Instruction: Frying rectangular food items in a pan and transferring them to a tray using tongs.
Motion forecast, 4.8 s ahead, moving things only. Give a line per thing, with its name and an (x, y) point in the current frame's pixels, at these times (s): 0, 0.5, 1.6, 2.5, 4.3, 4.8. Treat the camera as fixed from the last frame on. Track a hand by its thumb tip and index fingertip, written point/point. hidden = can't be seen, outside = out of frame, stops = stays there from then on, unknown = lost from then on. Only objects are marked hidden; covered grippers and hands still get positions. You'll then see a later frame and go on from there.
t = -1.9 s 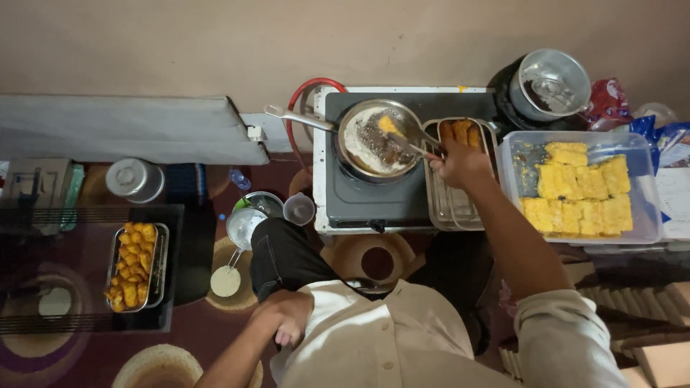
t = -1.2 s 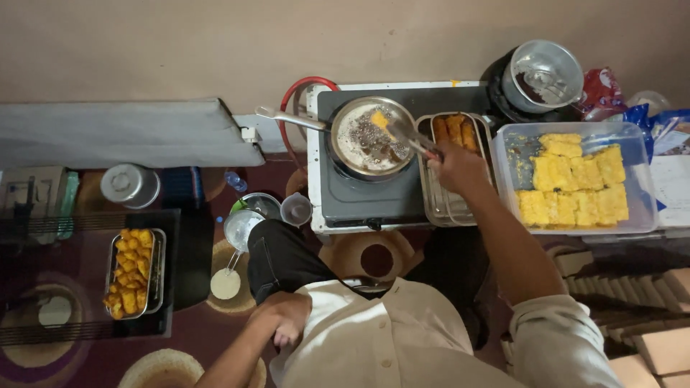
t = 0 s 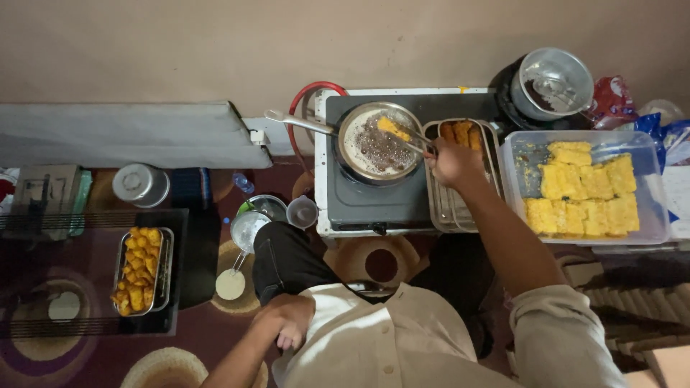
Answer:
metal tongs with dark grips: (415, 141) (413, 136) (411, 135) (527, 201) (473, 198) (473, 198)
left hand: (311, 336)/(304, 336) (314, 333)/(309, 330) (318, 325)/(315, 319) (289, 345)/(290, 337) unknown
right hand: (421, 151)/(438, 137) (418, 145)/(436, 131) (421, 142)/(438, 128) (515, 225)/(534, 213) (366, 278)/(359, 268) (361, 275)/(363, 272)

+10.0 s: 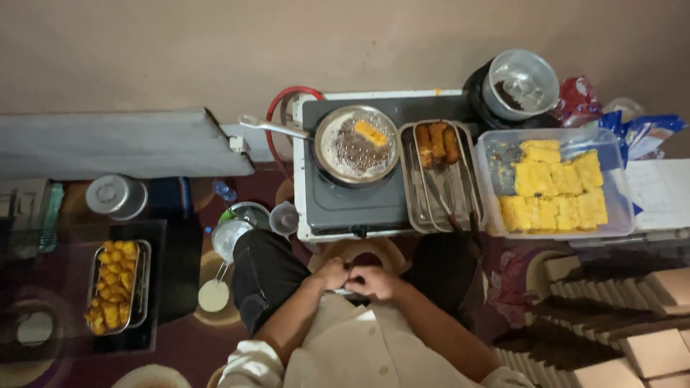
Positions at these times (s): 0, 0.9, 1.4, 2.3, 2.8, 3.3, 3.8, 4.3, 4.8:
left hand: (360, 270)/(350, 271) (352, 302)/(354, 298) (365, 308)/(362, 292) (377, 294)/(381, 289) (381, 299)/(369, 297) (384, 295)/(380, 292) (361, 302)/(354, 291) (299, 366)/(296, 327) (293, 365)/(296, 327)
right hand: (344, 287)/(349, 281) (370, 250)/(382, 215) (379, 246)/(382, 216) (372, 254)/(379, 211) (375, 259)/(377, 214) (374, 260)/(376, 215) (374, 265)/(380, 232) (460, 349)/(458, 317) (458, 338)/(455, 312)

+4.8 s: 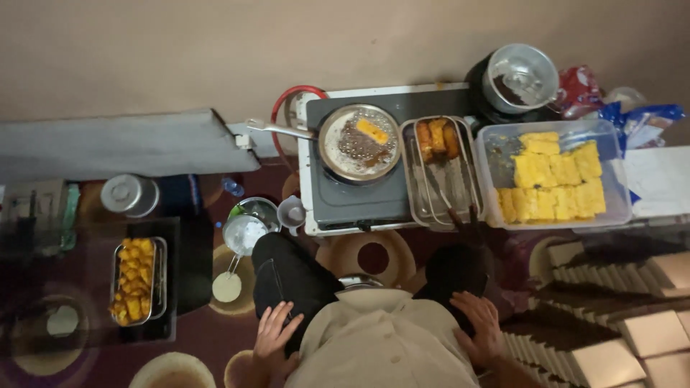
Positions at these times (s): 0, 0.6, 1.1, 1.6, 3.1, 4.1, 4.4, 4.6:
metal tongs with dark grips: (450, 195) (449, 193) (410, 149) (386, 138) (392, 146) (381, 146) (375, 147) (379, 143)
yellow breaded rectangular food piece: (371, 131) (371, 131) (371, 131) (373, 129) (363, 140) (351, 136) (351, 137) (359, 131)
left hand: (300, 349)/(302, 315) (295, 349)/(299, 315) (295, 350)/(300, 315) (293, 350)/(298, 315) (303, 301)/(299, 278) (298, 259)/(286, 245) stops
right hand: (456, 323)/(453, 299) (453, 225)/(479, 197) (421, 175)/(432, 169) (397, 153)/(414, 149) (401, 165)/(412, 162) (390, 166)/(404, 157) (381, 165)/(393, 157) (384, 161)/(398, 152)

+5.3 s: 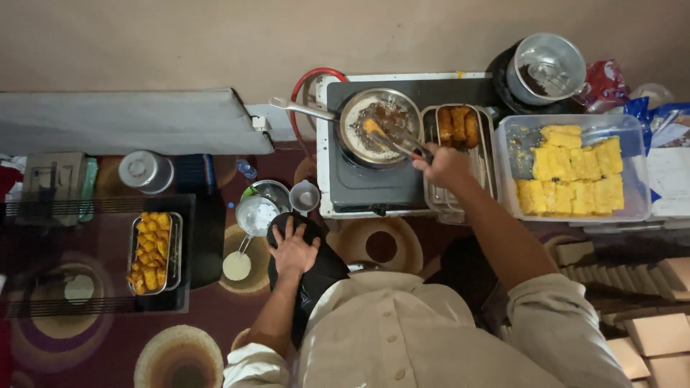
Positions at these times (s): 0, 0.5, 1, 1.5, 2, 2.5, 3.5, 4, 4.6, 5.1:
metal tongs with dark grips: (402, 141) (399, 143) (402, 137) (402, 144) (430, 139) (468, 186) (468, 190) stops
right hand: (412, 168)/(425, 152) (410, 165)/(421, 157) (414, 162)/(424, 150) (414, 173)/(425, 156) (428, 164)/(444, 152) (472, 211)/(494, 200) (475, 225)/(507, 205) (498, 361)/(523, 323) (466, 357)/(467, 319) (468, 357)/(468, 322)

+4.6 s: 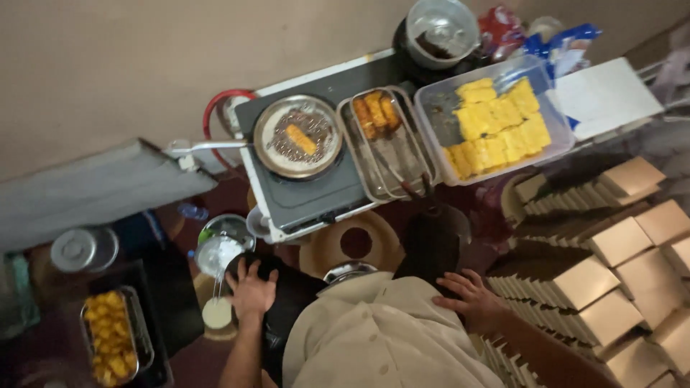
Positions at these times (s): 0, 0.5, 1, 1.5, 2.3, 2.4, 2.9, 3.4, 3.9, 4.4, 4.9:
right hand: (445, 335)/(434, 299) (448, 333)/(437, 302) (447, 331)/(438, 300) (450, 331)/(440, 298) (450, 323)/(440, 298) (450, 329)/(439, 299) (449, 323)/(439, 300) (450, 327)/(440, 298) (450, 330)/(441, 303) (453, 320)/(442, 302) (452, 319)/(442, 300)

